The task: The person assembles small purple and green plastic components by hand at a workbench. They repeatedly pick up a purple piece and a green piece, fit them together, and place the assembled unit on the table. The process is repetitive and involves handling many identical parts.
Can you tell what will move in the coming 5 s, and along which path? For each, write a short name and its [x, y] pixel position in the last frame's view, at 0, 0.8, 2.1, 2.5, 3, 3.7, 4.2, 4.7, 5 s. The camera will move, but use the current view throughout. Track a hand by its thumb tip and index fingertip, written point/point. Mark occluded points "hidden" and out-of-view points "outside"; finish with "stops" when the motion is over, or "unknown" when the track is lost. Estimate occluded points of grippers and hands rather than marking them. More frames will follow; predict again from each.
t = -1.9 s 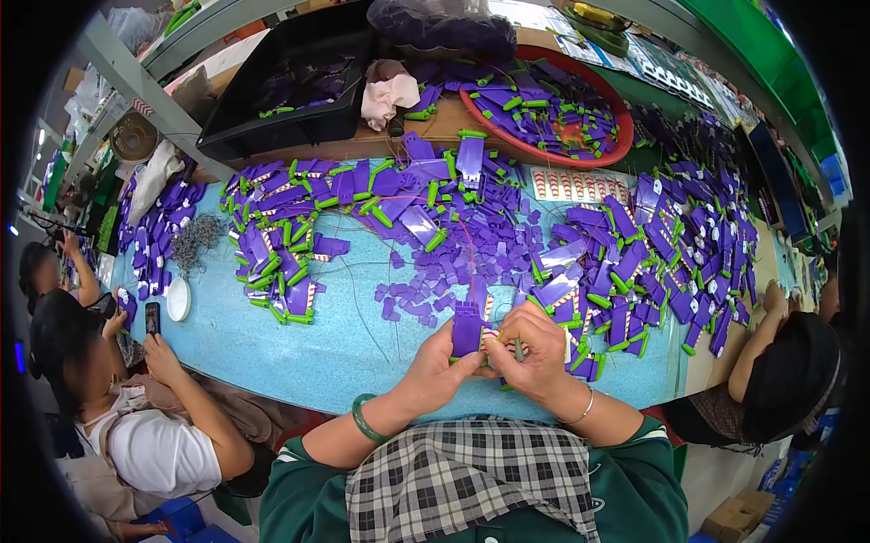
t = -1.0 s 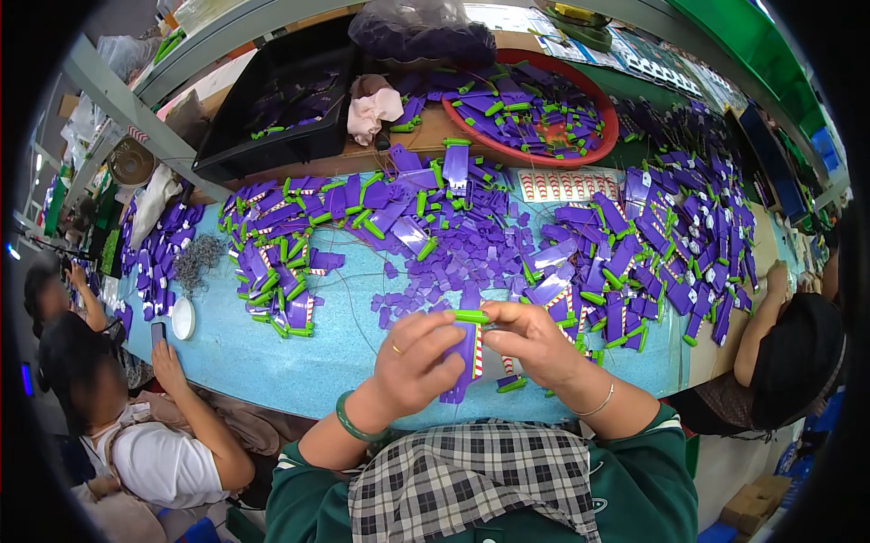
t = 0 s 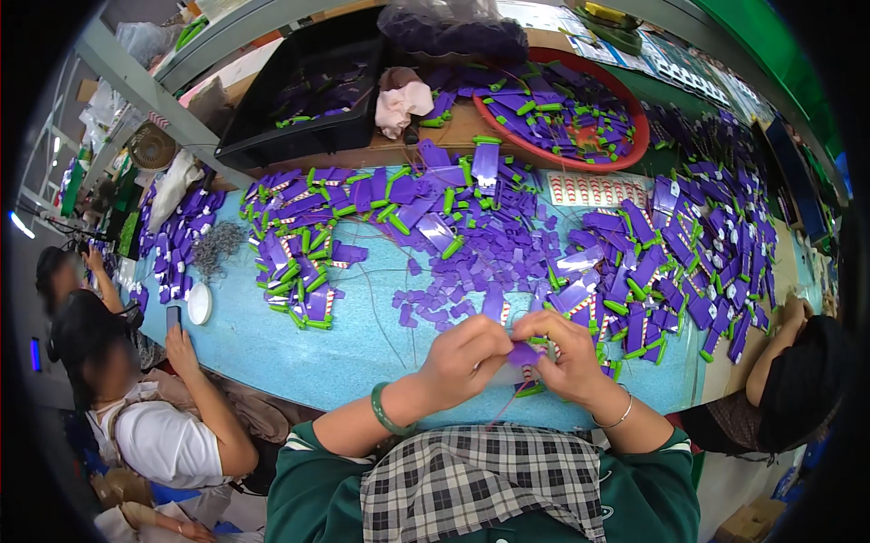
purple toy wing with green tip: [523, 353] [539, 305] [511, 380] [507, 351] [506, 345] [468, 362] [352, 325] [384, 318] [465, 345]
red and white striped sticker: [534, 347] [553, 301] [516, 370] [513, 343] [518, 338] [484, 369] [367, 318] [397, 321] hidden
small green plastic piece: hidden [466, 221] hidden hidden [479, 329] hidden hidden hidden hidden
left hand: [507, 356]/[504, 349] [459, 223]/[457, 216] [478, 372]/[486, 361] [484, 336]/[483, 334] [477, 318]/[473, 315] [479, 374]/[485, 360] [365, 319]/[368, 309] [384, 310]/[398, 301] [474, 349]/[475, 344]
right hand: [524, 351]/[524, 336] [541, 322]/[534, 286] [524, 382]/[500, 358] [518, 367]/[500, 338] [519, 361]/[505, 329] [503, 382]/[488, 349] [496, 291]/[492, 284] [484, 293]/[482, 288] [478, 338]/[483, 331]

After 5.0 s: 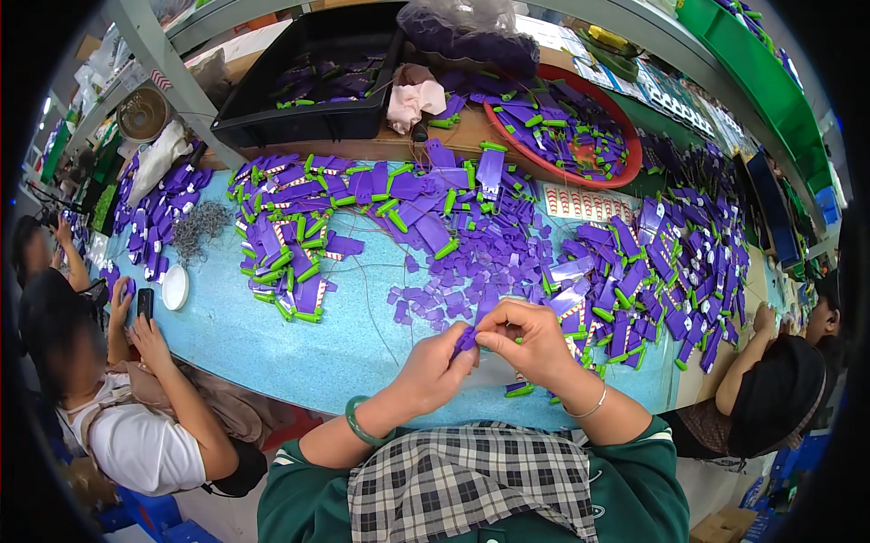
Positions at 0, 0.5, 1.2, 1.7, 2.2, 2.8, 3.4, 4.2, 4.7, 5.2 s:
purple toy wing with green tip: hidden hidden hidden [286, 168] [465, 339] [477, 343] [478, 328] [485, 326] stops
white sticker backing strip: [495, 372] [495, 372] [495, 372] [490, 372] [499, 369] [511, 385] stops
red and white striped sticker: hidden hidden hidden hidden hidden [514, 365] [509, 334] stops
left hand: [473, 349]/[472, 344] [487, 359]/[485, 365] [365, 183]/[354, 178] [285, 186]/[290, 181] [479, 344]/[474, 316] [495, 361]/[497, 354] [485, 338]/[489, 313] [488, 354]/[496, 307] [489, 353]/[501, 316] [496, 358]/[503, 323]
right hand: [479, 338]/[483, 331] [480, 347]/[489, 343] [541, 349]/[543, 331] [506, 366]/[507, 354] [502, 359]/[502, 348] [521, 353]/[525, 343] [504, 349]/[509, 344] stops

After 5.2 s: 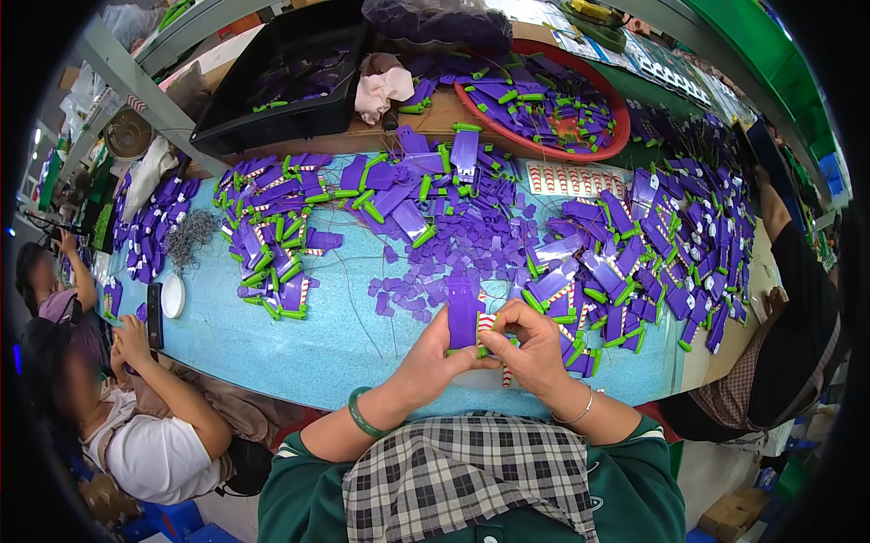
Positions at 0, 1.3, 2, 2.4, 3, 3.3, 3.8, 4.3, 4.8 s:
purple toy wing with green tip: [465, 318] [485, 348] [473, 351] [488, 373] [512, 312] [517, 295] [497, 305] [494, 360] [432, 375]
red and white striped sticker: [485, 326] [480, 348] [488, 351] [505, 370] [524, 316] [532, 292] [514, 324] [496, 355] hidden
small green plastic piece: hidden hidden hidden hidden hidden [437, 195] [459, 293] [476, 352] hidden
left hand: [477, 346]/[484, 310] [487, 335]/[497, 367] [460, 354]/[462, 364] [464, 370]/[472, 377] [491, 314]/[490, 308] [432, 197]/[431, 192] [461, 298]/[467, 283] [471, 359]/[477, 346] [440, 383]/[437, 373]
right hand: [480, 335]/[491, 332] [468, 364]/[466, 328] [487, 331]/[485, 338] [471, 339]/[477, 360] [515, 319]/[516, 302] [522, 309]/[515, 277] [513, 318]/[507, 288] [500, 369]/[483, 349] [451, 382]/[454, 368]

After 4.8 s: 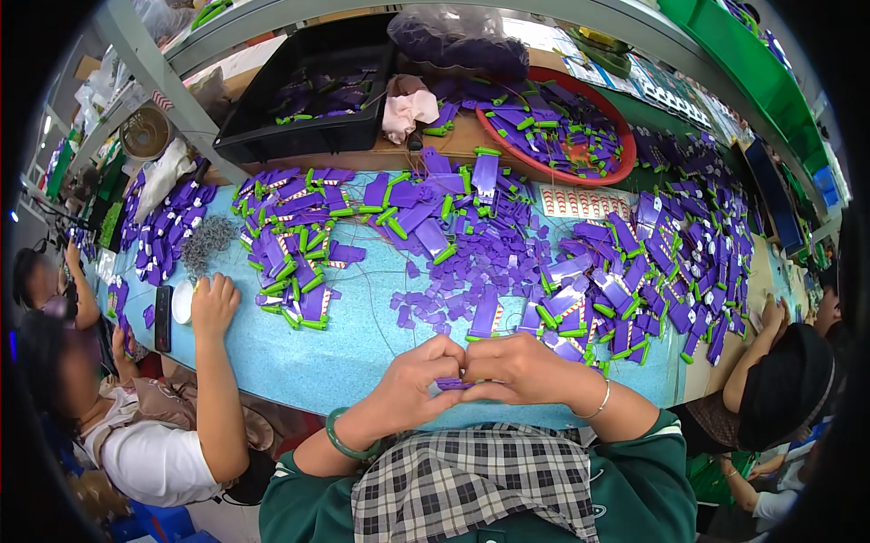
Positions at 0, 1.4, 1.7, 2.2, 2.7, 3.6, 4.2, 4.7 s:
purple toy wing with green tip: [454, 384] [472, 357] [489, 349] hidden hidden hidden hidden hidden
purple toy wing with green tip: hidden hidden hidden hidden hidden [478, 352] [476, 326] [477, 328]
white sticker backing strip: [509, 380] [509, 380] [509, 380] [509, 380] [480, 392] [526, 362] stops
red and white striped sticker: hidden hidden hidden hidden hidden [541, 349] [498, 328] [496, 332]
left hand: [461, 393]/[459, 383] [485, 362]/[481, 360] [500, 351]/[501, 354] [393, 202]/[403, 184] [387, 219]/[401, 203] [493, 362]/[494, 358] [476, 338]/[483, 307] [480, 352]/[487, 310]
right hand: [472, 391]/[476, 378] [478, 350]/[488, 342] [498, 338]/[504, 333] [546, 353]/[549, 334] [513, 372]/[512, 368] [514, 349]/[519, 336] [493, 345]/[500, 341] [491, 349]/[500, 343]

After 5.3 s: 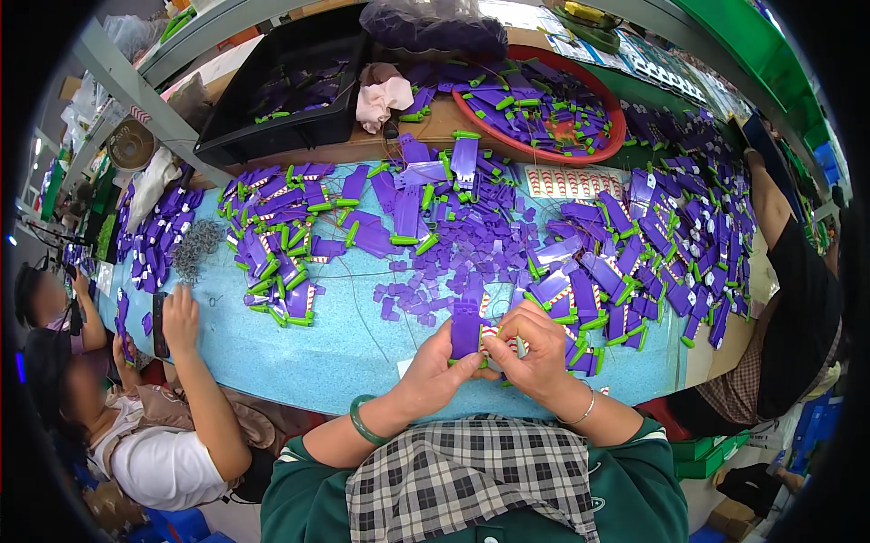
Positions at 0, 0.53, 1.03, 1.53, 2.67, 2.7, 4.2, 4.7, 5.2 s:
purple toy wing with green tip: [466, 333] [484, 357] [470, 351] [484, 376] [507, 313] [507, 312] [501, 316] [467, 324] [454, 355]
red and white striped sticker: [487, 335] [467, 365] [483, 353] [500, 376] [523, 310] [522, 311] hidden hidden hidden
small green plastic piece: hidden hidden hidden hidden [423, 193] [423, 192] [467, 295] [441, 315] [433, 352]
left hand: [481, 354]/[487, 327] [488, 344]/[496, 383] [460, 355]/[461, 362] [463, 373]/[469, 380] [429, 223]/[426, 212] [429, 224]/[427, 212] [473, 318]/[473, 287] [447, 333]/[446, 314] [443, 363]/[439, 344]
right hand: [483, 341]/[499, 337] [474, 349]/[466, 348] [483, 330]/[476, 328] [470, 348]/[492, 368] [518, 323]/[506, 295] [518, 323]/[506, 295] [514, 330]/[512, 297] [500, 344]/[488, 320] [491, 362]/[481, 342]

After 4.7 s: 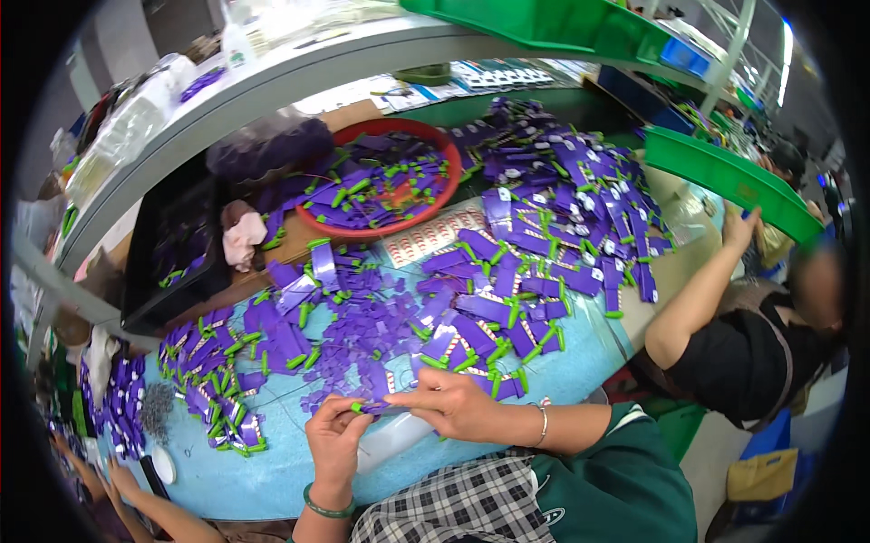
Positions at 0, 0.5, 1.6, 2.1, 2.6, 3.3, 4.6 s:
purple toy wing with green tip: [379, 406] [377, 436] [380, 441] [370, 434] [366, 448] [319, 423] hidden
red and white striped sticker: hidden hidden [398, 437] [374, 424] hidden hidden hidden
small green plastic piece: [357, 406] [359, 439] [384, 439] [388, 432] hidden hidden hidden
left hand: [370, 418]/[360, 404] [373, 445]/[361, 432] [374, 444]/[373, 436] [378, 433]/[379, 428] [373, 452]/[372, 448] [323, 417]/[328, 410] [318, 345]/[296, 341]
right hand: [415, 411]/[388, 399] [414, 429]/[389, 418] [400, 442]/[384, 420] [398, 446]/[375, 419] [407, 404]/[410, 396] [382, 381]/[375, 375] [462, 300]/[461, 290]

